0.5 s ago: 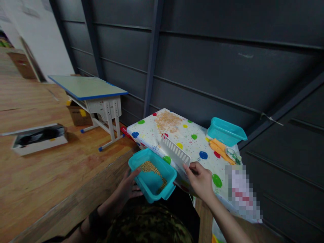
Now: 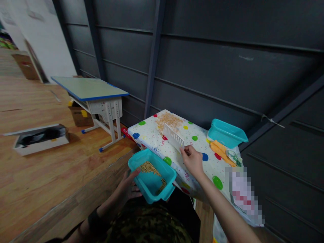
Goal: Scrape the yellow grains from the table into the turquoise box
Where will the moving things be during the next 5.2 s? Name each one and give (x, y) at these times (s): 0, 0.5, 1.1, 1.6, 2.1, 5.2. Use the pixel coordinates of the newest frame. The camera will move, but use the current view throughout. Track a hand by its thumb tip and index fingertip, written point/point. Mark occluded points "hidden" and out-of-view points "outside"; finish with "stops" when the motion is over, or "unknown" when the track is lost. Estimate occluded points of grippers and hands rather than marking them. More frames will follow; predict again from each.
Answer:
white slotted plastic scraper: (174, 138) (172, 141) (169, 159) (184, 137) (183, 138) (170, 132)
right hand: (180, 145)/(183, 153) (179, 149)/(181, 156) (177, 172)/(177, 181) (188, 145)/(196, 153) (188, 142)/(199, 145) (177, 137)/(183, 139)

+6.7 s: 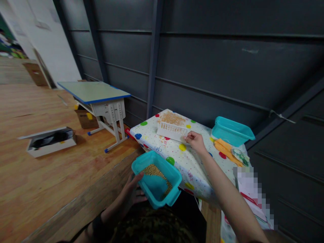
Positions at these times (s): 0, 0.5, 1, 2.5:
white slotted plastic scraper: (173, 132) (179, 131) (180, 138) (177, 145)
left hand: (143, 171)/(143, 171) (144, 173)/(144, 173) (144, 172)/(143, 170) (141, 168)/(137, 167)
right hand: (179, 136)/(188, 139) (186, 136)/(195, 139) (188, 143)/(196, 148) (186, 149)/(190, 158)

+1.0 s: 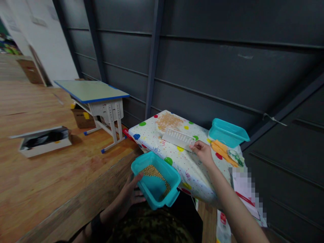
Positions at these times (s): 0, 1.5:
white slotted plastic scraper: (179, 139) (176, 145)
left hand: (142, 172)/(140, 171) (140, 168)/(134, 168)
right hand: (186, 144)/(194, 148) (184, 150)/(188, 159)

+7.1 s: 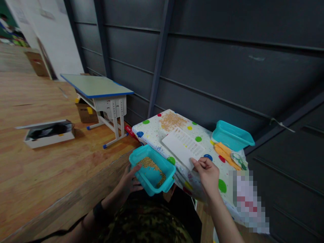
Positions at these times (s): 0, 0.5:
white slotted plastic scraper: (183, 148) (183, 133)
right hand: (191, 156)/(197, 164) (186, 139)/(195, 143)

